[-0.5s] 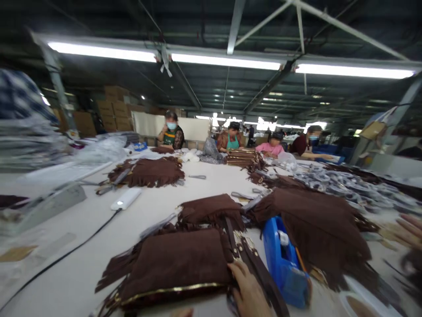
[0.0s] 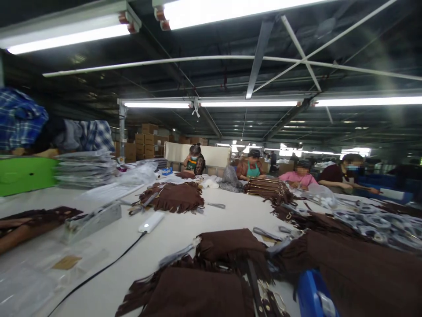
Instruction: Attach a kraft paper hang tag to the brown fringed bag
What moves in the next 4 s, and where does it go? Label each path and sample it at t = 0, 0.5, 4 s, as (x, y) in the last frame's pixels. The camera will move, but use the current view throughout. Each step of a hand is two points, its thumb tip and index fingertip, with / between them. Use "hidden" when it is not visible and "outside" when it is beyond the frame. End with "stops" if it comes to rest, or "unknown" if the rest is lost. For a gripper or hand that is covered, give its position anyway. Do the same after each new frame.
brown fringed bag with gold zipper: (191, 314) (194, 313) (198, 299)

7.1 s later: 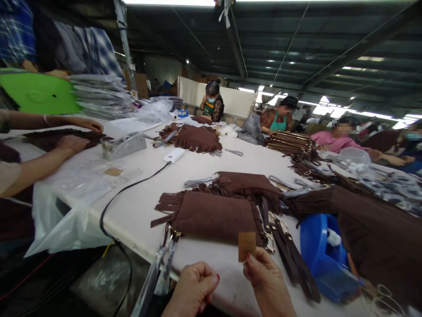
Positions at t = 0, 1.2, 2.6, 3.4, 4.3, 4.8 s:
brown fringed bag with gold zipper: (214, 217) (214, 217) (221, 222) (226, 223) (221, 226) (221, 226)
kraft paper hang tag with string: (247, 246) (224, 267) hidden hidden hidden hidden
left hand: (219, 274)/(213, 284) (199, 277)/(193, 286) (187, 236)/(186, 230) (211, 233)/(206, 233) (210, 232)/(213, 230) (217, 230)/(217, 226)
right hand: (247, 257)/(245, 255) (196, 296)/(193, 272) (214, 245)/(210, 248) (227, 225)/(220, 232) (230, 232)/(226, 243) (229, 228)/(228, 240)

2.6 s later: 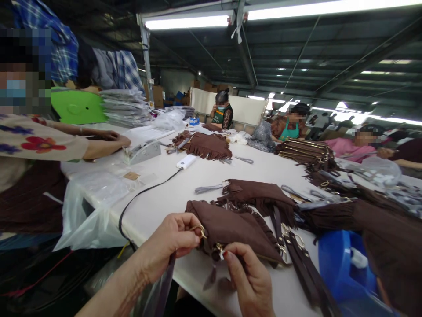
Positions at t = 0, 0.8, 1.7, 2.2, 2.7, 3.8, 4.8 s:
left hand: (202, 241)/(201, 236) (226, 241)/(220, 241) (224, 240)/(227, 238) (231, 239)/(231, 234) (233, 238)/(229, 232) (237, 241)/(233, 231) (239, 236)/(229, 229)
right hand: (227, 253)/(222, 256) (242, 234)/(235, 240) (245, 242)/(241, 252) (243, 238)/(243, 249) (249, 235)/(250, 245) (251, 246)/(236, 244) (249, 241)/(241, 249)

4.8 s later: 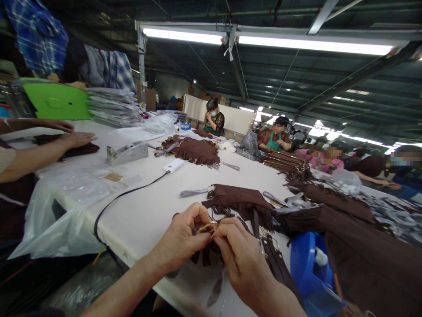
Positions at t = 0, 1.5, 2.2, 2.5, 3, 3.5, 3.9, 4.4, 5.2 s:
left hand: (214, 234)/(206, 227) (214, 233)/(215, 247) (216, 232)/(215, 242) (216, 233)/(213, 244) (216, 237)/(216, 240) (216, 235)/(220, 238) (217, 233)/(223, 235) (217, 236)/(224, 242) (179, 239)/(177, 242)
right hand: (222, 237)/(215, 244) (225, 236)/(218, 242) (222, 238)/(215, 243) (224, 237)/(218, 247) (229, 246)/(223, 251) (227, 248)/(221, 251) (224, 252)/(218, 261) (237, 264)/(235, 267) (187, 265)/(183, 263)

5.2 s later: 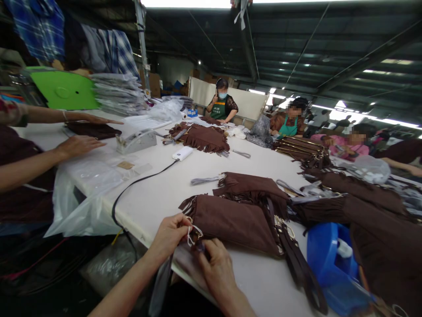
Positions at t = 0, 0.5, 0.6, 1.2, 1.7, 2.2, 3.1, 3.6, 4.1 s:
kraft paper hang tag with string: hidden hidden hidden (204, 260) (194, 266) (193, 268) (188, 264) (180, 260) (177, 252)
left hand: (193, 227)/(191, 230) (185, 230)/(186, 232) (185, 229)/(186, 231) (185, 228)/(187, 229) (179, 232)/(180, 233) (179, 233)/(180, 235) (169, 240)/(166, 243) (174, 276)/(176, 279) unknown
right hand: (202, 251)/(197, 249) (208, 241)/(204, 243) (201, 239)/(199, 238) (205, 251)/(205, 260) (193, 254)/(193, 262) (192, 257)/(194, 266) (189, 260)/(188, 263) (181, 256)/(188, 264) (185, 254)/(182, 267)

